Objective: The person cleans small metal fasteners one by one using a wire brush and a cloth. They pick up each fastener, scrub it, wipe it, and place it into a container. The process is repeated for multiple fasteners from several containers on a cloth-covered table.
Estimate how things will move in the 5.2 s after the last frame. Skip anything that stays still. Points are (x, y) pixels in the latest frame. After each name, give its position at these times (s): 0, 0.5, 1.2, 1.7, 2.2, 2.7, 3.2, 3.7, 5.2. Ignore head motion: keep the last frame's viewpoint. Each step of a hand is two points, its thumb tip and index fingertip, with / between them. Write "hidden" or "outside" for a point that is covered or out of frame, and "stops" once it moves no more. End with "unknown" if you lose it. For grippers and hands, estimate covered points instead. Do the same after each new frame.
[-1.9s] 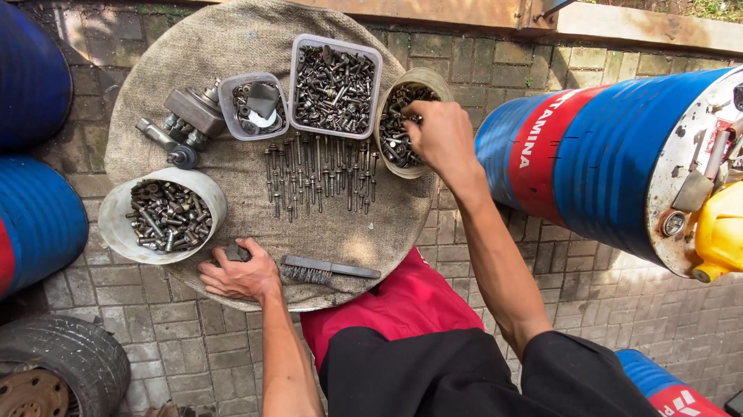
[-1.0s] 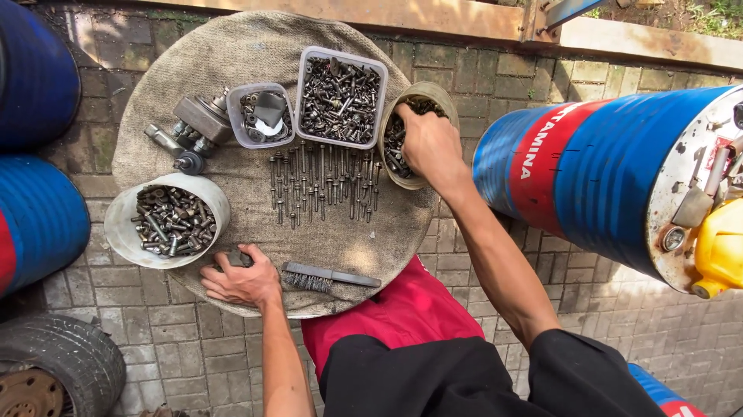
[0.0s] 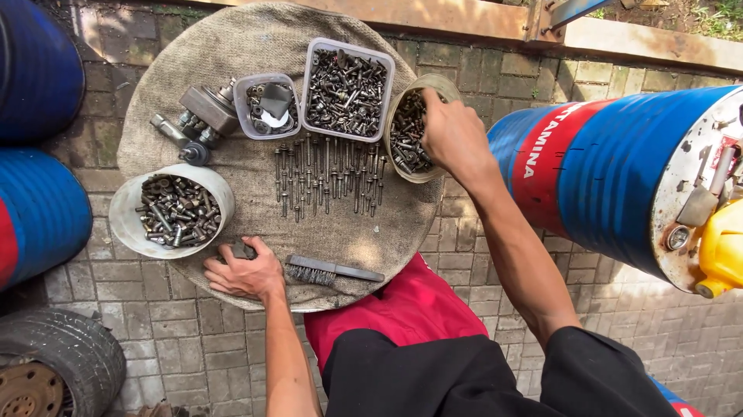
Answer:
handful of small bolts: hidden hidden (467, 130) (448, 174) (432, 211) (435, 207) (437, 202) hidden (479, 138)
right hand: (429, 113)/(426, 103) (423, 119)/(430, 112) (453, 124)/(451, 125) (482, 127)/(467, 150) (433, 179)/(416, 206) (400, 209)/(393, 222) (407, 189)/(415, 186) (426, 100)/(414, 109) (458, 125)/(454, 148)

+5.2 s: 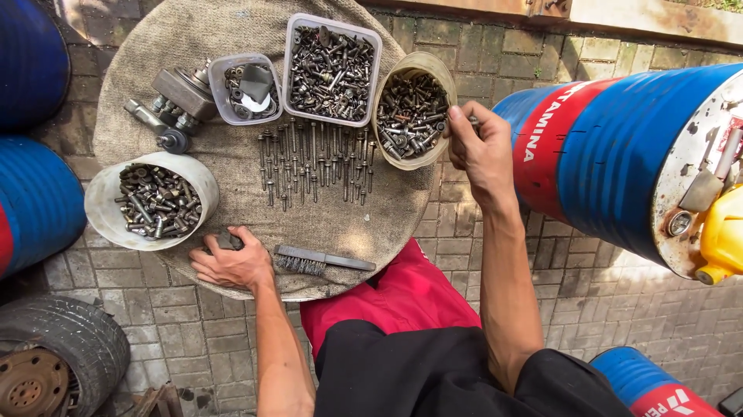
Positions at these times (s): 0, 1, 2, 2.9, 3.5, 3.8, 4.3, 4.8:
handful of small bolts: (472, 123) hidden (411, 137) (397, 118) (413, 116) (422, 116) (454, 80) (464, 141)
right hand: (451, 109)/(447, 134) (402, 154)/(399, 145) (413, 141)/(405, 129) (405, 127)/(384, 125) (436, 116)/(433, 126) (445, 119)/(444, 138) (455, 102)/(449, 104) (430, 149)/(415, 126)

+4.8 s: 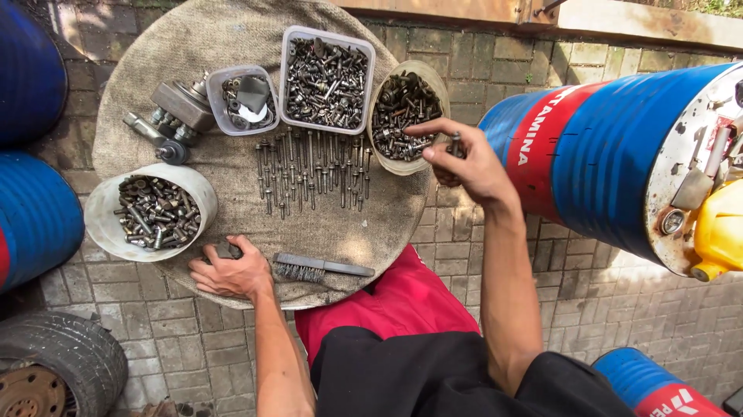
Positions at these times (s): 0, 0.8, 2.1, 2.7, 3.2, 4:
handful of small bolts: (456, 146) hidden hidden hidden hidden (313, 270)
right hand: (423, 154)/(407, 132) (458, 81)/(439, 94) (436, 125)/(436, 123) (426, 107)/(434, 107) (415, 142)/(426, 142) (335, 205)/(312, 211)

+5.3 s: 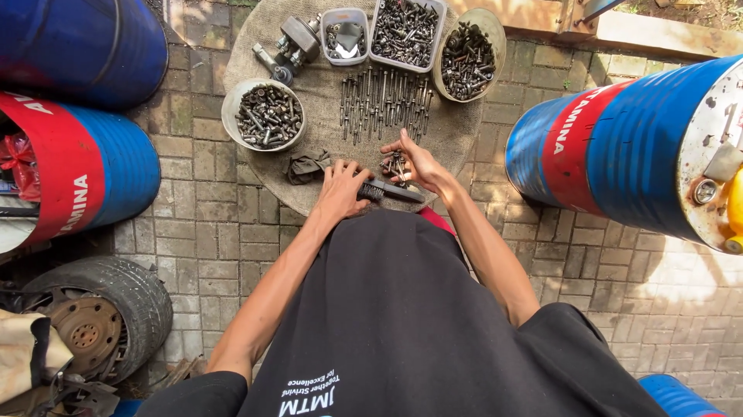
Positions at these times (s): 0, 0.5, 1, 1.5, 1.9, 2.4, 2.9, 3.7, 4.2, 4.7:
grey wire brush: (388, 190) (376, 202) (432, 166) (471, 182) (432, 192) (461, 164) (478, 139) (481, 149) (492, 139) (509, 120)
handful of small bolts: (395, 166) (389, 176) stops
single dark metal bolt: hidden hidden hidden (402, 190) (401, 185) (406, 210) (409, 208) (415, 214) stops
left hand: (365, 203)/(367, 179) (349, 212)/(360, 189) (384, 185)/(383, 165) (408, 197)/(402, 194) (407, 188)/(410, 187) (406, 204)/(410, 211) (409, 206)/(408, 211) (414, 209)/(418, 218) (412, 206)/(415, 212) (387, 212)/(415, 211)
right hand: (405, 127)/(383, 149) (383, 151)/(378, 167) (426, 161)/(429, 159) (491, 156)/(470, 172) (420, 173)/(420, 186) (433, 167)/(446, 172) (433, 157)/(457, 160) (445, 170)/(473, 187) (453, 153)/(483, 167) (444, 146)/(476, 152)

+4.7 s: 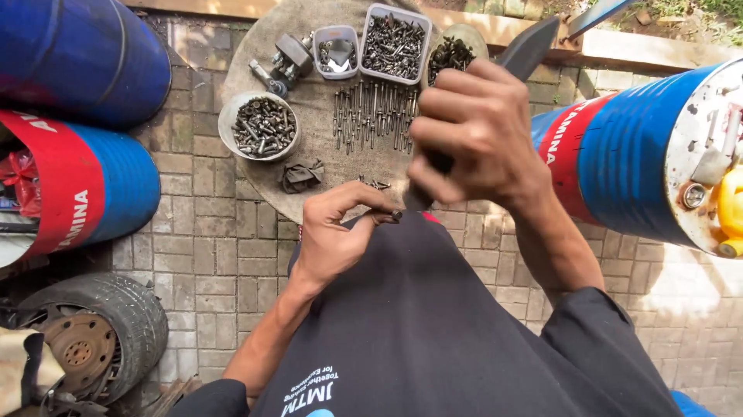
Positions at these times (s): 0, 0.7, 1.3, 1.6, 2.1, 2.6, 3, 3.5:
grey wire brush: (476, 118) (447, 156) (492, 155) (463, 212) (456, 191) (462, 178) (459, 137) (414, 171)
single dark metal bolt: (392, 215) (391, 214) (404, 214) (398, 219) (394, 212) (399, 211) (390, 210) (334, 174)
left hand: (370, 213)/(396, 210) (379, 212)/(393, 210) (391, 210)/(407, 215) (388, 218)/(403, 225) (389, 216)/(402, 217) (382, 210)/(401, 209) (377, 207)/(397, 212) (334, 171)/(337, 172)
right hand: (417, 144)/(446, 148) (414, 174)/(427, 176) (454, 173)/(476, 182) (431, 234)/(460, 233) (429, 217)/(455, 216) (433, 200)/(443, 210) (420, 147)/(443, 152) (401, 139)/(411, 166)

